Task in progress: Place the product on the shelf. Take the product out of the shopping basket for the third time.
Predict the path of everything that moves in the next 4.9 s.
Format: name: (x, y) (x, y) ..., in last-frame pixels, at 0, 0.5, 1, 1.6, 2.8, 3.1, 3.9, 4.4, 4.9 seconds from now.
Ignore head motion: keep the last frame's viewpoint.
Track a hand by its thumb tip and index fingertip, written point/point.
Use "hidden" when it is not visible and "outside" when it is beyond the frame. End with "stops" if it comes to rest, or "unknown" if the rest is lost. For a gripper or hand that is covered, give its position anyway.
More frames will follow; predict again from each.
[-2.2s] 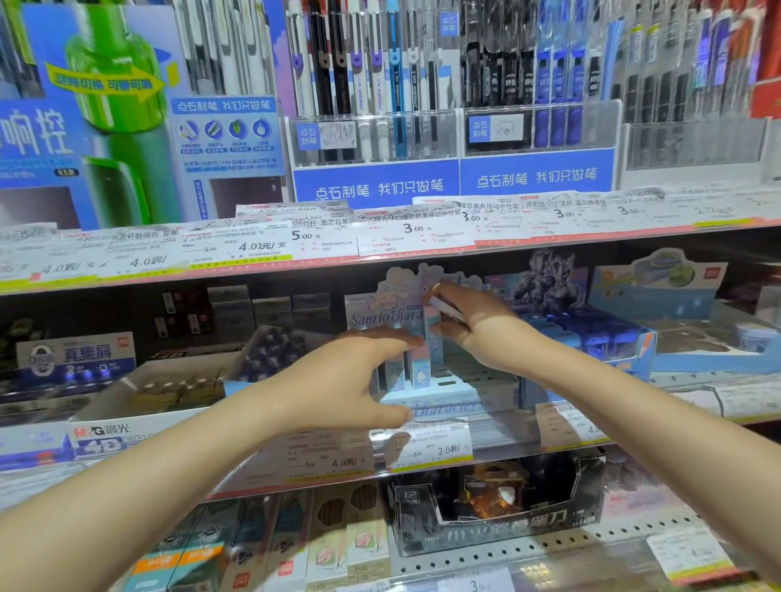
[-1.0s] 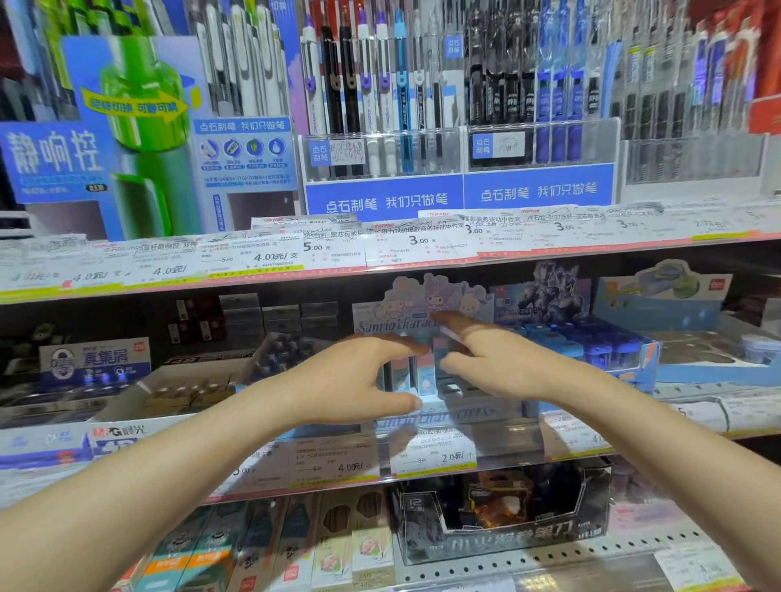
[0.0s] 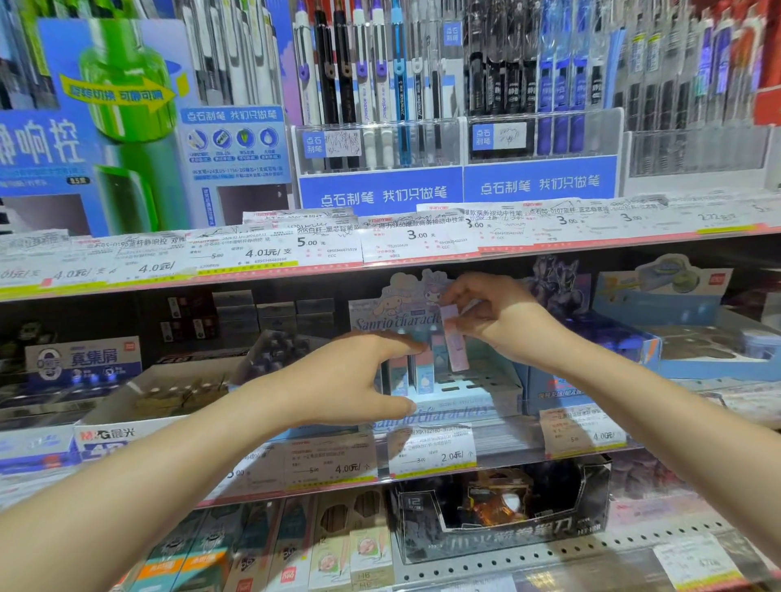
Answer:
pink pencil lead case: (454, 338) (442, 348) (442, 355) stops
left hand: (421, 399)/(438, 338) (422, 396)/(439, 334) (423, 397)/(442, 338) (467, 387)/(452, 365) outside outside outside outside outside
right hand: (446, 323)/(441, 310) (444, 328)/(435, 320) (482, 330)/(430, 335) (495, 367)/(481, 355) outside outside outside outside outside

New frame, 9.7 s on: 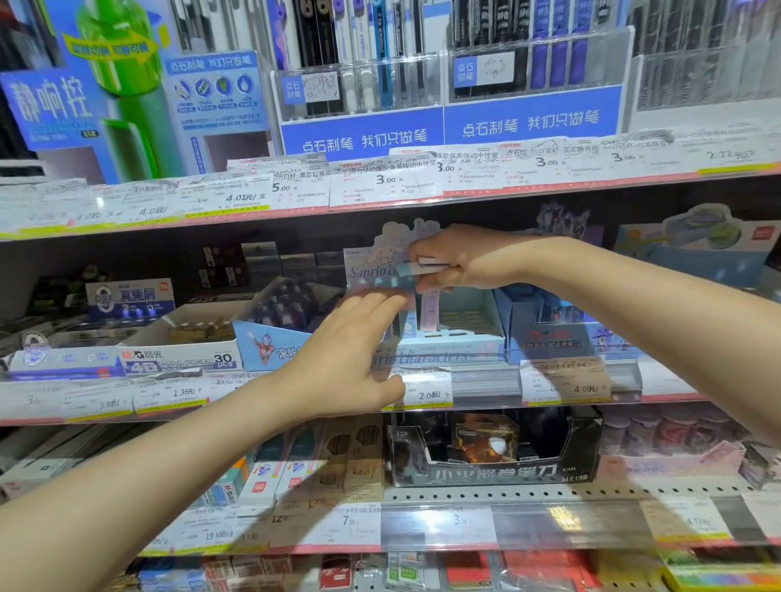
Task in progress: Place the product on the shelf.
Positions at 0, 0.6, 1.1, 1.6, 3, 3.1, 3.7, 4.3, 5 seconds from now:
pink pencil lead case with teal cap: (420, 269) (421, 282) (444, 271) (448, 274) (443, 287) (436, 291) (433, 302) (432, 311) (432, 316)
purple pencil lead case with teal cap: (432, 260) (435, 273) (458, 264) (465, 269) (466, 255) (461, 259) (462, 265) (459, 280) (459, 279)
left hand: (403, 374)/(408, 299) (405, 375)/(408, 300) (404, 374)/(407, 298) (401, 366)/(407, 291) (386, 309)/(400, 284) (381, 335)/(406, 289) (378, 345)/(402, 296) stops
right hand: (413, 287)/(426, 280) (416, 301)/(421, 289) (430, 280)/(460, 284) (440, 294)/(450, 296) (434, 278)/(424, 257) (429, 283)/(425, 266) (423, 287)/(426, 270) (422, 302)/(426, 289) (430, 306)/(436, 298)

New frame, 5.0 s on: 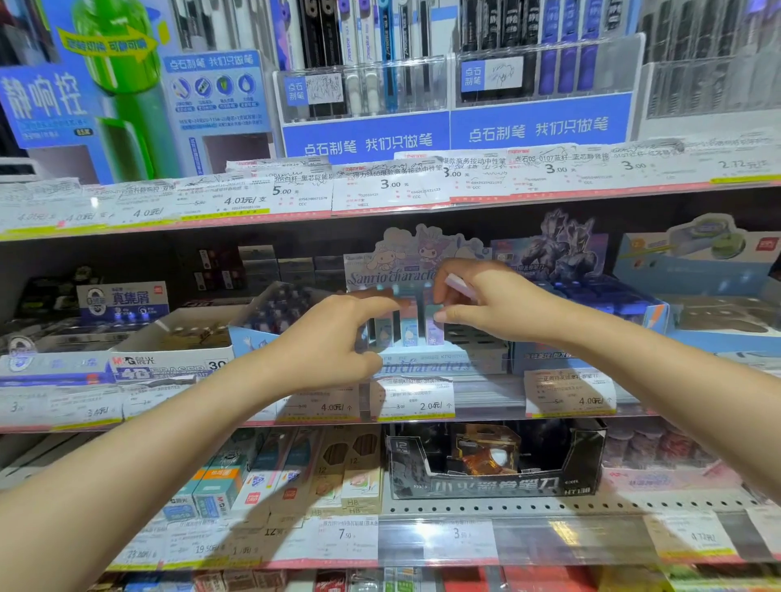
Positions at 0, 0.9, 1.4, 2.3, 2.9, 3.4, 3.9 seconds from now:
purple pencil lead case with teal cap: (463, 287) (474, 291) (449, 299) (456, 309) (459, 313) (461, 317) (462, 319)
left hand: (378, 356)/(401, 306) (471, 323)/(444, 319) (447, 327)/(439, 319) (399, 359)/(425, 295) (400, 358)/(425, 297) (396, 357)/(424, 299) (402, 339)/(422, 294)
right hand: (433, 314)/(438, 305) (450, 259)/(456, 262) (458, 255)/(442, 276) (447, 306)/(434, 273) (449, 308)/(448, 292) (459, 291)/(512, 319) (458, 270)/(441, 282)

